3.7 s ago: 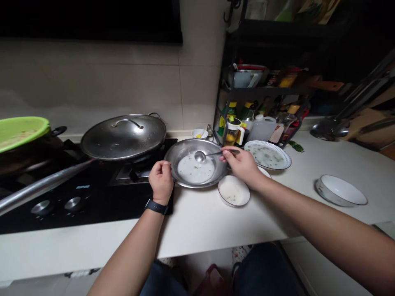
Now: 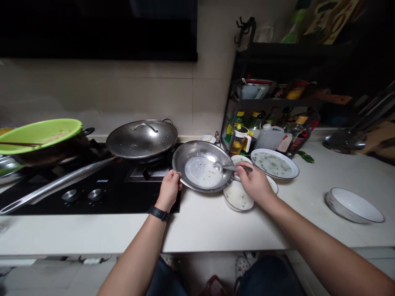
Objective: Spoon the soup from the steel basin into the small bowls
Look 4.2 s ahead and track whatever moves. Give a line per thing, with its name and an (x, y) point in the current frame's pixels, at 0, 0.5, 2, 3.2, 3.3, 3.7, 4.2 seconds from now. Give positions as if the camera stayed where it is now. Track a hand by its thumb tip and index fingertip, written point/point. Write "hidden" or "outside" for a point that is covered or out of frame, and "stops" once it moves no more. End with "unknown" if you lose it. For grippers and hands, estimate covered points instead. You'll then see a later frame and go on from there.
long-handled steel ladle: (233, 168) (237, 169) (241, 170) (280, 195) (282, 200) (257, 182) (239, 171)
right hand: (238, 167)/(235, 166) (252, 163)/(250, 164) (248, 172)/(248, 169) (303, 189)/(299, 191) (304, 204)/(298, 201) (272, 196)/(264, 189) (252, 166)/(251, 167)

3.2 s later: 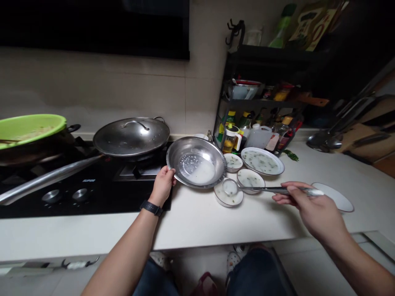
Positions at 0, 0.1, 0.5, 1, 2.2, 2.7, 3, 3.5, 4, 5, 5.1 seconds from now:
long-handled steel ladle: (265, 189) (267, 194) (245, 178) (229, 169) (256, 183) (226, 164) (229, 168) (260, 181) (261, 190) (231, 169) (236, 169)
right hand: (285, 183)/(283, 186) (286, 197)/(281, 195) (258, 190)/(251, 184) (241, 163)/(240, 164) (275, 195)/(267, 188) (233, 158)/(234, 159) (242, 161)/(243, 162) (281, 173)/(282, 176) (284, 210)/(276, 203) (244, 162)/(246, 163) (251, 163)/(252, 163)

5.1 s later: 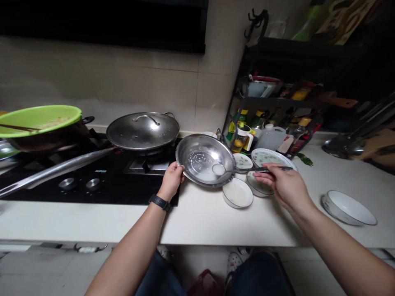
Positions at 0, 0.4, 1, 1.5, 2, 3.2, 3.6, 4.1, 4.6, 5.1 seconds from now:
long-handled steel ladle: (248, 169) (278, 191) (259, 182) (242, 168) (247, 172) (238, 165) (238, 172) (273, 183) (276, 200) (236, 165)
right hand: (264, 164)/(266, 165) (302, 186)/(299, 188) (278, 196)/(270, 190) (247, 161)/(247, 163) (264, 167)/(265, 168) (245, 163)/(244, 162) (252, 166)/(253, 166) (296, 177)/(296, 179) (306, 228)/(293, 218) (243, 165)/(241, 164)

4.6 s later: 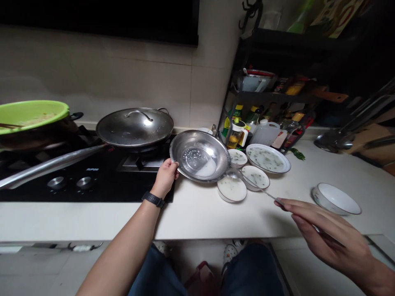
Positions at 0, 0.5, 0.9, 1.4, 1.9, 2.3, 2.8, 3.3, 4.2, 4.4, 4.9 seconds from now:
long-handled steel ladle: (267, 193) (230, 161) (232, 166) (269, 178) (263, 183) (229, 161) (235, 167) (274, 186) (234, 163) (229, 167) (257, 169)
right hand: (295, 219)/(283, 210) (237, 161)/(235, 159) (244, 159)/(246, 161) (291, 172)/(289, 173) (282, 198)/(271, 190) (237, 164)/(235, 161) (250, 160)/(252, 161) (297, 183)/(291, 184) (239, 160)/(237, 160) (242, 160)/(241, 161) (278, 160)/(278, 164)

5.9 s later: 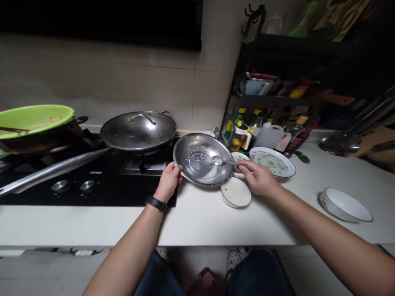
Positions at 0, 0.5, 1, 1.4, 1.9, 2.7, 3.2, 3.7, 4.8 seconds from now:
long-handled steel ladle: (231, 163) (226, 171) (274, 178) (275, 205) (232, 165) (257, 169) (276, 204) (275, 208) (284, 220)
white bowl with dark rim: (346, 206) (346, 206) (346, 206) (346, 206) (346, 206) (346, 206) (346, 206) (346, 206) (331, 200)
left hand: (184, 167)/(179, 169) (183, 166)/(179, 169) (183, 167)/(178, 169) (183, 167)/(179, 169) (183, 167)/(179, 169) (182, 167)/(178, 169) (181, 167)/(175, 171) (204, 183)/(199, 192) (295, 219)/(277, 222)
right hand: (240, 168)/(236, 166) (240, 161)/(241, 164) (296, 169)/(294, 173) (314, 237)/(297, 227) (241, 169)/(235, 167) (276, 162)/(276, 165) (305, 240)/(293, 228) (298, 248)/(294, 233) (324, 205)/(337, 187)

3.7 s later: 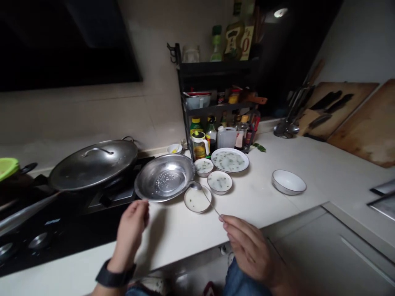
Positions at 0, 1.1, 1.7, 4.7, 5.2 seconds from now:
long-handled steel ladle: (214, 207) (220, 216) (220, 209) (265, 154) (265, 157)
white bowl with dark rim: (288, 183) (276, 181) (252, 181) stops
left hand: (159, 201)/(158, 210) (223, 213)/(219, 219) (226, 207)/(219, 215) unknown
right hand: (234, 237)/(221, 225) (273, 187)/(281, 168) (250, 192)/(252, 170) (269, 138)/(269, 142) (267, 147)/(264, 155)

